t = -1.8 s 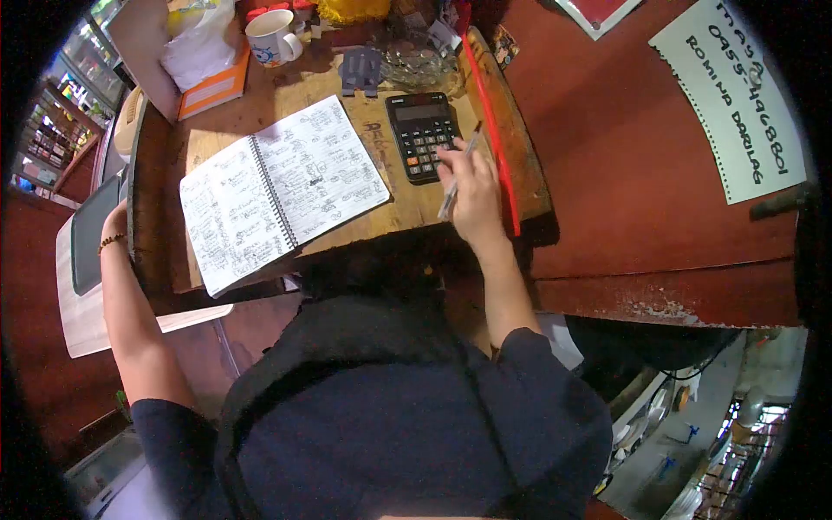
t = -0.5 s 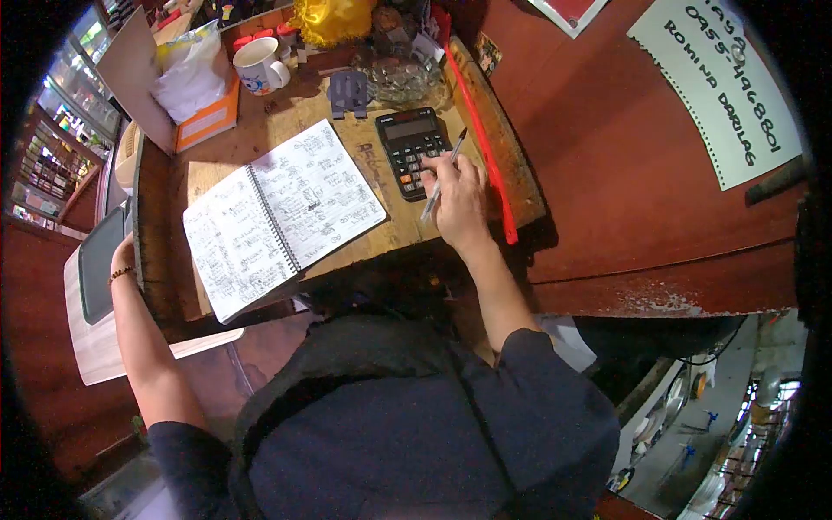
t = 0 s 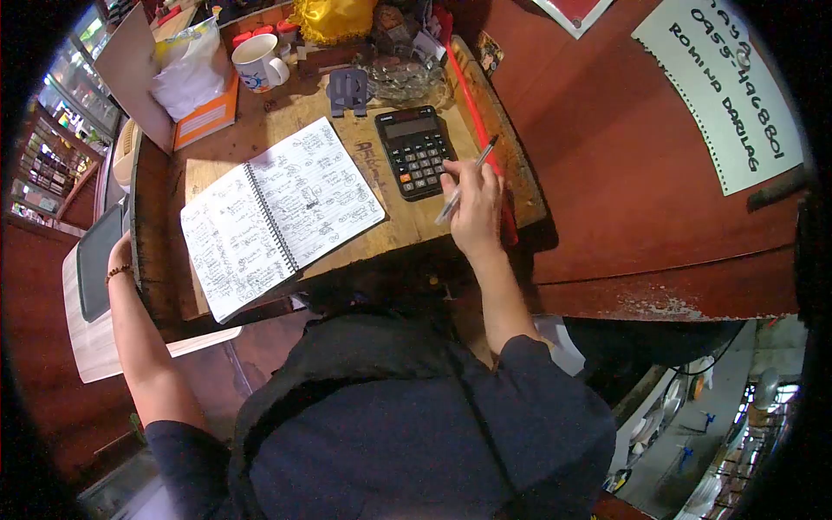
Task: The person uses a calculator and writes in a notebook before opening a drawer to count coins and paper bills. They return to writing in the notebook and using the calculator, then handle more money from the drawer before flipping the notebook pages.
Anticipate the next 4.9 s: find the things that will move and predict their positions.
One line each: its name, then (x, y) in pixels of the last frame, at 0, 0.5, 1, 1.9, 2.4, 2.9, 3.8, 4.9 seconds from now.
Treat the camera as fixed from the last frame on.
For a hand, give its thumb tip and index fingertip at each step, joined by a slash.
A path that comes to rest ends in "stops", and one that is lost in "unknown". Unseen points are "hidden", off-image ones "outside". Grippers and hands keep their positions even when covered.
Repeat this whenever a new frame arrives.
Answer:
clear ballpoint pen: (467, 179) (422, 198) (426, 212) (431, 216) (432, 218) (373, 202) (353, 185) (346, 174)
purple banknote: hidden hidden hidden hidden hidden (91, 253) (91, 253) (239, 388)
right hand: (446, 172)/(453, 165) (398, 186)/(391, 165) (390, 205)/(392, 205) (393, 207)/(397, 209) (396, 207)/(401, 209) (353, 187)/(345, 176) (347, 160)/(334, 139) (443, 225)/(453, 218)

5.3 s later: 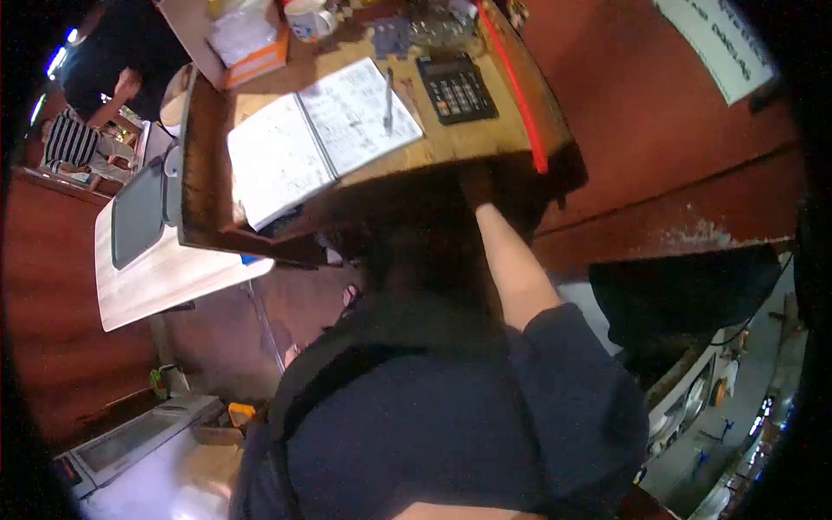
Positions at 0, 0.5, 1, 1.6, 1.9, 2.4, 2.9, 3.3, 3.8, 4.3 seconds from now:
black cash drawer: hidden (406, 229) (411, 252) (413, 240) stops
handful of coins: hidden hidden hidden hidden (498, 238) (475, 227) (481, 150) (484, 74) (441, 28) (410, 0)
left hand: (308, 344)/(302, 342) (324, 346)/(318, 345) (321, 339)/(317, 339) (319, 345)/(320, 345) (320, 342)/(320, 343) (324, 340)/(321, 341) (330, 362)/(327, 362) (328, 345)/(323, 348) (305, 403)/(302, 408) (311, 383)/(308, 386)
right hand: (462, 168)/(464, 162) (477, 223)/(490, 224) (497, 265)/(508, 269) (494, 243)/(504, 239) (500, 234)/(505, 234) (481, 212)/(478, 213) (439, 249)/(448, 240) (479, 43)/(474, 53) (409, 23)/(426, 16) outside

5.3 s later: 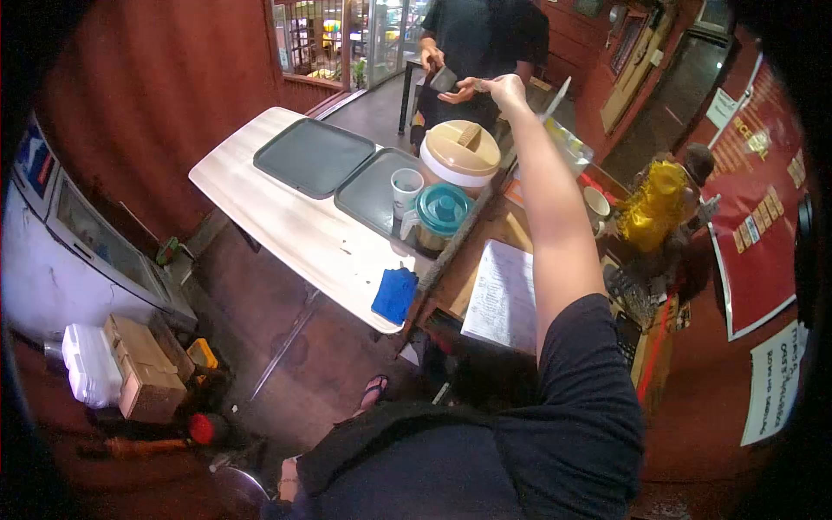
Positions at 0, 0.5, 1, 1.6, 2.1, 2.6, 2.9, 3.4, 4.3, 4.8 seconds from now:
clear ballpoint pen: (588, 327) (588, 327) (588, 327) (588, 327) (588, 327) (588, 327) (588, 327) (588, 327) (588, 327) (599, 342)
purple banknote: hidden hidden hidden (465, 378) (509, 402) (483, 443) (494, 441) (495, 401) (480, 386) (502, 391)
handful of coins: (478, 84) (467, 92) (456, 99) hidden hidden hidden hidden hidden hidden hidden
left hand: (305, 452)/(300, 454) (296, 442)/(292, 443) (298, 442)/(294, 445) (468, 360)/(476, 352) (517, 389)/(521, 383) (498, 424)/(502, 424) (509, 419)/(515, 420) (511, 412)/(518, 400) (492, 374)/(499, 374) (548, 395)/(545, 388)
right hand: (475, 81)/(490, 82) (465, 85)/(470, 96) (468, 69)/(470, 69) (492, 392)/(493, 362) (520, 407)/(521, 397) (504, 433)/(502, 423) (501, 438)/(497, 425) (505, 421)/(499, 422) (557, 394)/(557, 392) (616, 325)/(621, 323)

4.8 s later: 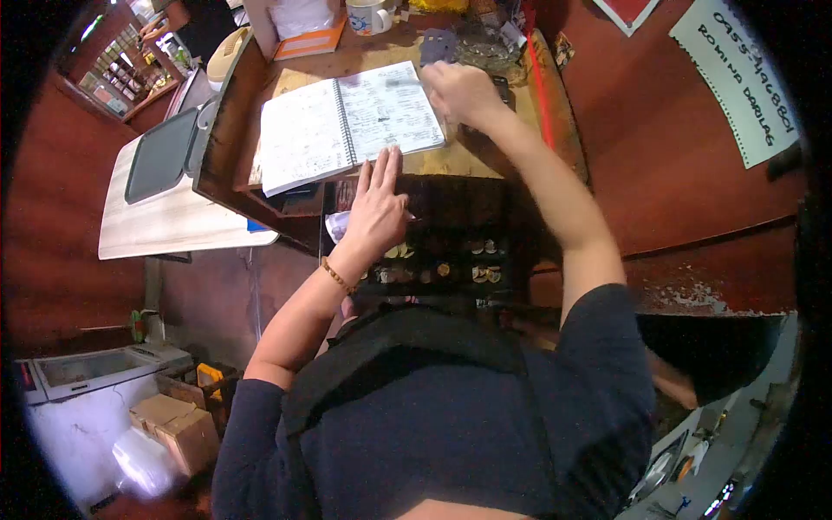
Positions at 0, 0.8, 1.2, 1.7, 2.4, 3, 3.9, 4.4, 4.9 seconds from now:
clear ballpoint pen: (444, 115) (484, 129) (471, 131) (407, 109) stops
purple banknote: (342, 226) (346, 224) (341, 227) (354, 251) (395, 273) (353, 236) (381, 244) (417, 202) (413, 200)
left hand: (402, 201)/(398, 196) (404, 202)/(400, 194) (404, 202)/(398, 198) (368, 254)/(376, 241) (390, 282)/(396, 288) (356, 258)/(357, 266) (389, 281)/(391, 285) (359, 265)/(369, 265) (340, 264)/(349, 262)
right hand: (435, 83)/(437, 77) (451, 126)/(454, 131) (443, 116)/(441, 112) (384, 258)/(370, 225) (425, 263)/(406, 260) (420, 199)/(416, 204) (389, 235)/(386, 225) (418, 195)/(414, 176) (428, 184)/(436, 176)

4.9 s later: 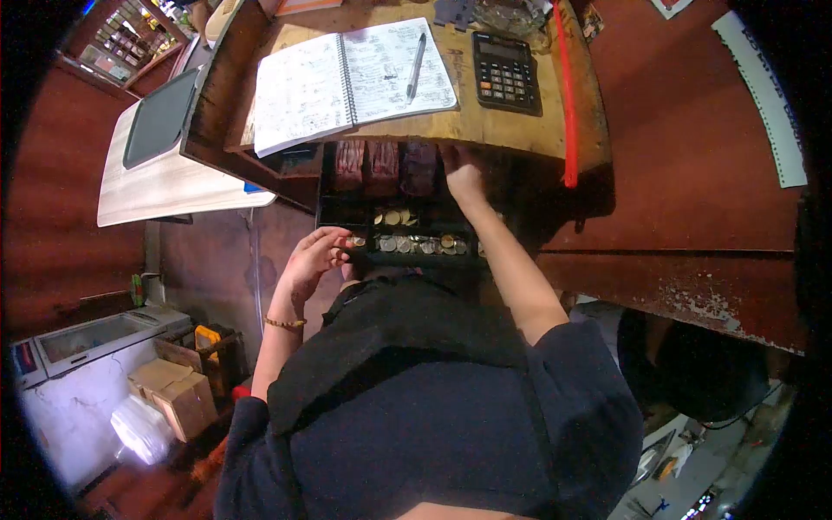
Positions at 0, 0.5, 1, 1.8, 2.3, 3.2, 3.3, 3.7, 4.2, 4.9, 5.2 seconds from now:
clear ballpoint pen: (416, 66) (416, 66) (416, 66) (459, 68) (490, 93) (536, 109) (524, 106) (515, 133) (539, 128) (521, 109) (532, 117)
open spiral notebook: (348, 81) (348, 81) (348, 81) (337, 101) (336, 113) stops
black calculator: (506, 73) (506, 73) (506, 73) (506, 73) (483, 75) stops
left hand: (335, 231)/(345, 229) (340, 224)/(351, 223) (330, 226)/(339, 225) (345, 102)/(335, 73) (311, 58)/(290, 42) stops
right hand: (436, 148)/(446, 140) (430, 168)/(435, 160) (396, 192)/(402, 189) (470, 67)/(478, 57) (466, 95)/(496, 64) (522, 93)/(523, 84) (511, 96)/(511, 86) (504, 113)/(507, 96) (525, 119)/(530, 100) (505, 100)/(508, 92) (517, 104)/(524, 96)

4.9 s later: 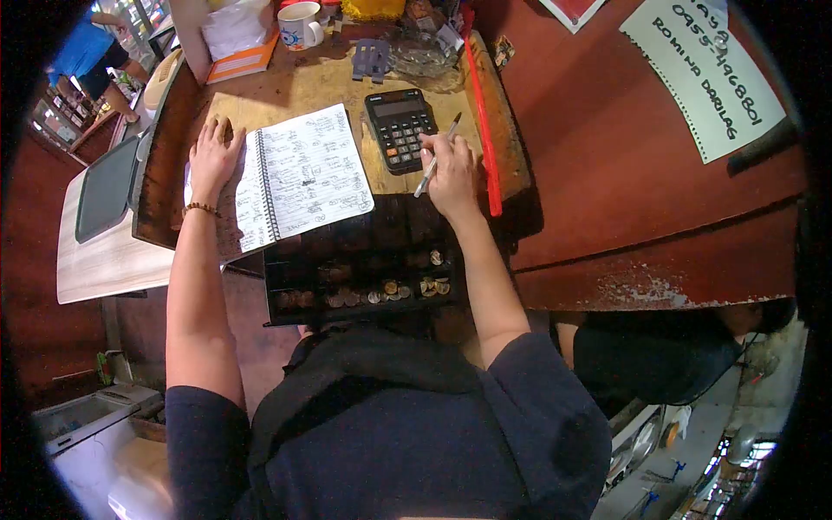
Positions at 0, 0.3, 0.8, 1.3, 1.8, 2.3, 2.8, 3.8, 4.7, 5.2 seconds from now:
clear ballpoint pen: (438, 155) (450, 161) (415, 190) (454, 176) (417, 167) (430, 186) (449, 176) (423, 168) (427, 164) (436, 165)
right hand: (422, 150)/(425, 140) (434, 150)/(440, 141) (400, 177)/(402, 160) (438, 167)/(445, 144) (405, 155)/(411, 135) (418, 163)/(428, 140) (435, 167)/(439, 152) (414, 150)/(421, 138) (410, 155)/(417, 144) (412, 159)/(429, 139)

